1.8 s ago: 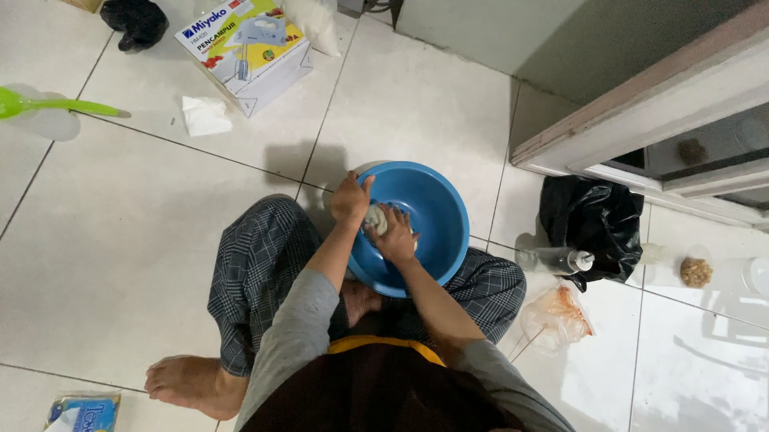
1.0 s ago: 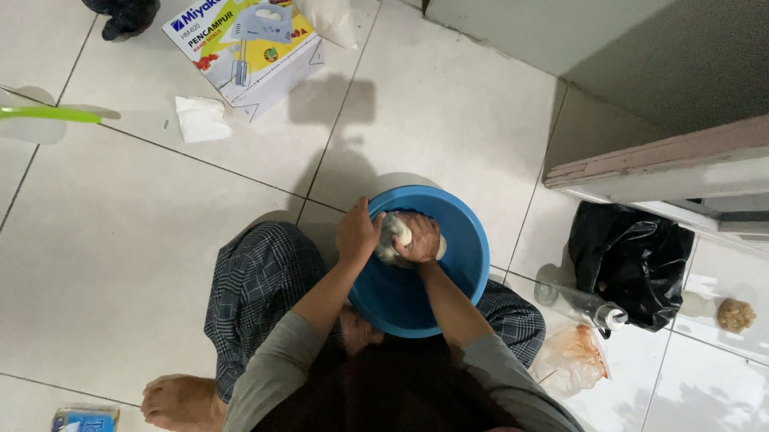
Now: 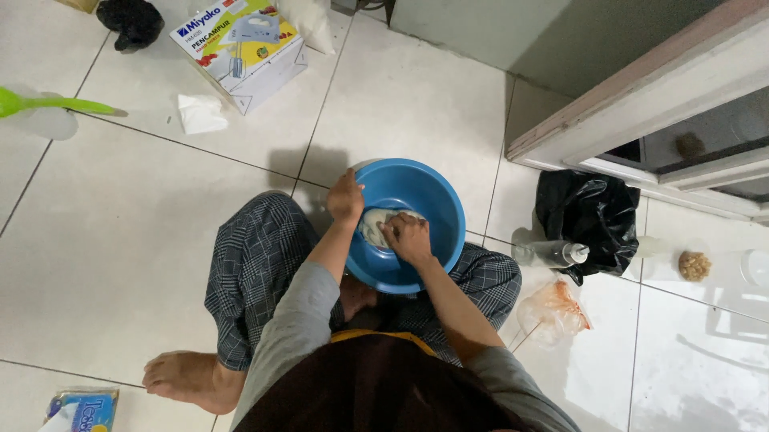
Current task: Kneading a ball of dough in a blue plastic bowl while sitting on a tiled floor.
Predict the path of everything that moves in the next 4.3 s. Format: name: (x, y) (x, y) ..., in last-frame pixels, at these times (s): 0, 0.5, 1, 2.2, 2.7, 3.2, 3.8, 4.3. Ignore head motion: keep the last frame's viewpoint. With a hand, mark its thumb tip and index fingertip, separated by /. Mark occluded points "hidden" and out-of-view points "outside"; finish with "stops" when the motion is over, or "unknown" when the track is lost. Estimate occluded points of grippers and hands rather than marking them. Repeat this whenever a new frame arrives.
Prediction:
ball of white dough: (386, 227) (396, 245) (394, 234) (401, 242) (385, 234) (388, 239) (388, 236) (392, 231)
left hand: (363, 184)/(350, 171) (360, 187)/(349, 179) (362, 188)/(352, 180) (353, 190)/(344, 175) (351, 192)/(342, 176) (356, 196)/(345, 181) (357, 197)/(348, 186) (356, 198)/(348, 187)
right hand: (380, 226)/(389, 227) (357, 256)/(364, 242) (367, 224)/(369, 224) (403, 244)/(413, 226) (385, 245)/(399, 235) (391, 228)/(382, 219) (374, 217)/(381, 212) (380, 204)/(389, 204)

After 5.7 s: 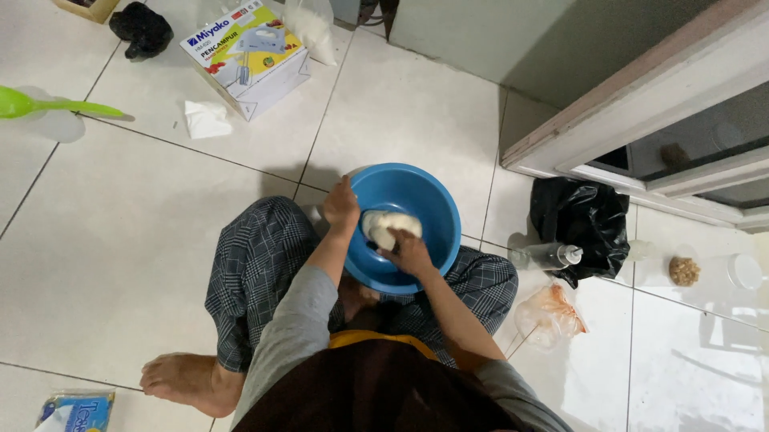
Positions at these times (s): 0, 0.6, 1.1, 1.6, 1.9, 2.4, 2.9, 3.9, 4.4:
ball of white dough: (390, 228) (382, 234) (387, 254) (388, 254) (387, 251) (385, 245) (388, 240) (399, 245) (395, 236)
right hand: (380, 252)/(388, 227) (397, 223)/(396, 206) (379, 224)/(385, 228) (365, 263)/(371, 246) (359, 248)/(370, 240) (363, 224)/(372, 221) (367, 210)/(384, 222) (404, 244)/(416, 236) (404, 240)/(407, 226)

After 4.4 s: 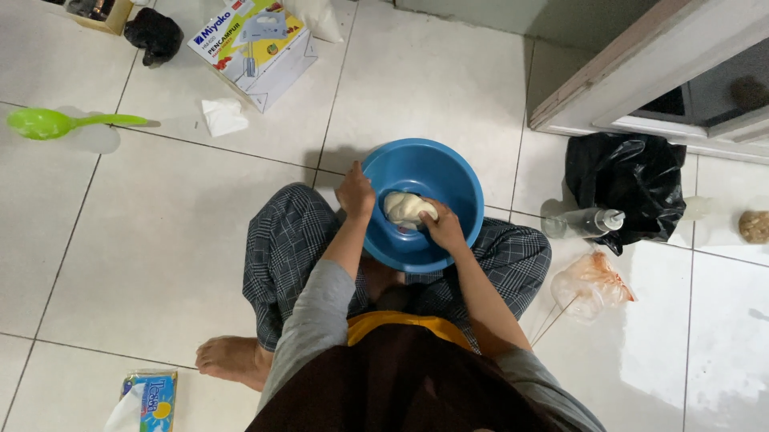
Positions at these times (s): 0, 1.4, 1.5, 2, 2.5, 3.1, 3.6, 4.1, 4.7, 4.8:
ball of white dough: (408, 210) (400, 195) (401, 196) (403, 200) (399, 222) (408, 195) (403, 205) stops
right hand: (419, 213)/(421, 198) (378, 185)/(391, 178) (378, 183)/(390, 174) (383, 187)/(399, 171) (398, 241)/(394, 204) (423, 196)/(434, 190) (409, 209)/(403, 185) (379, 217)/(384, 198) (380, 205)/(387, 190) (379, 199)/(388, 185)

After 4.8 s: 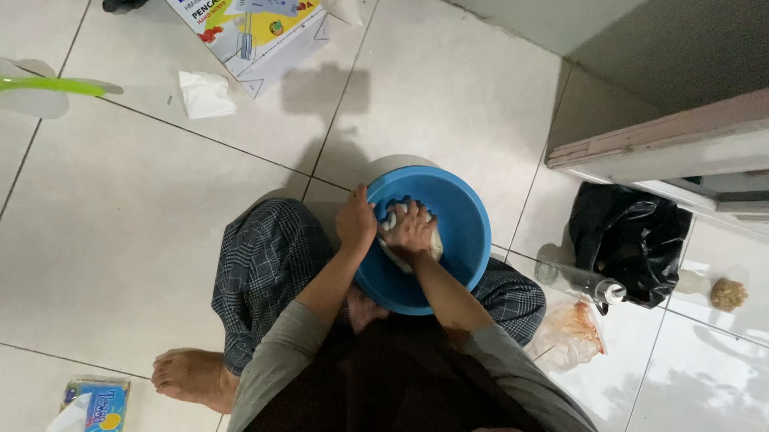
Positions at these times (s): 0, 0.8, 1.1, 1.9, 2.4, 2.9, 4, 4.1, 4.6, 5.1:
ball of white dough: (408, 238) (416, 239) (409, 252) (436, 235) (412, 248) (409, 238) (388, 242) (391, 237) (398, 230) (399, 247)
blue plastic bowl: (421, 240) (428, 240) (425, 234) (424, 232) (421, 240) (423, 239) (421, 238) (423, 236) (421, 239) (422, 223)
left hand: (372, 203)/(362, 188) (376, 198)/(368, 183) (377, 194)/(367, 174) (371, 197)/(361, 177) (371, 204)/(363, 184) (374, 201)/(364, 183) (376, 194)/(363, 186) (376, 194)/(364, 185) (374, 199)/(362, 186) (369, 178)/(358, 160)
right hand: (383, 227)/(393, 212) (402, 209)/(408, 204) (388, 251)/(414, 226) (416, 253)/(428, 232) (416, 252)/(428, 249) (439, 205)/(436, 214) (382, 225)/(385, 210) (380, 217)/(389, 205) (389, 198)/(396, 197) (393, 232)/(404, 224)

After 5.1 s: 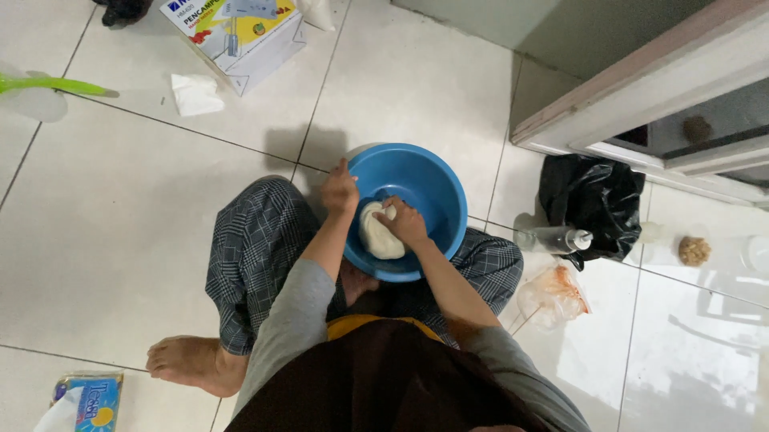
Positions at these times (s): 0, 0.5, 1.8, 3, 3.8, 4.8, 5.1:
ball of white dough: (382, 230) (395, 207) (383, 243) (383, 228) (391, 219) (400, 226) (395, 211)
left hand: (352, 174)/(341, 157) (351, 180)/(340, 167) (354, 185)/(342, 173) (354, 191)/(345, 181) (360, 183)/(352, 174) (353, 183)/(345, 168) (353, 183)/(345, 168)
right hand: (376, 216)/(385, 209) (394, 215)/(397, 207) (366, 247)/(384, 233) (373, 211)/(378, 201) (376, 193)/(386, 188) (401, 226)/(406, 210) (384, 246)/(382, 235)

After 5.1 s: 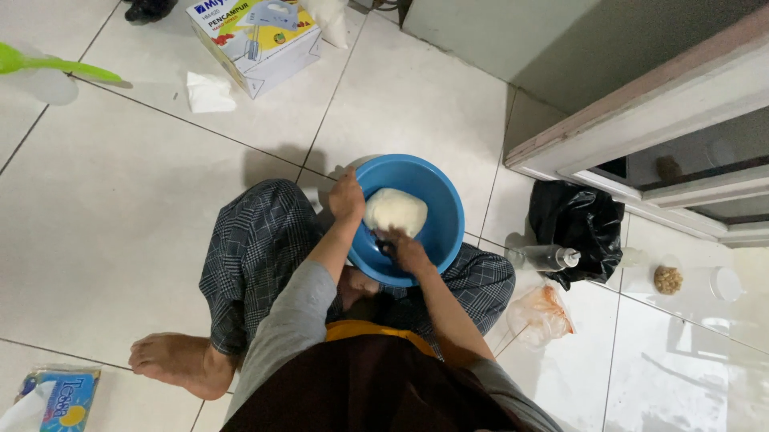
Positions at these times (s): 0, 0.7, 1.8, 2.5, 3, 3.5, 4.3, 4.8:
ball of white dough: (395, 214) (387, 222) (391, 246) (389, 236) (393, 227) (392, 246) (400, 235) (397, 230)
right hand: (382, 247)/(381, 236) (389, 183)/(395, 182) (362, 249)/(374, 233) (370, 215)/(378, 211) (372, 197)/(383, 200) (368, 233)/(375, 226) (401, 240)/(412, 233) (406, 229)/(400, 215)

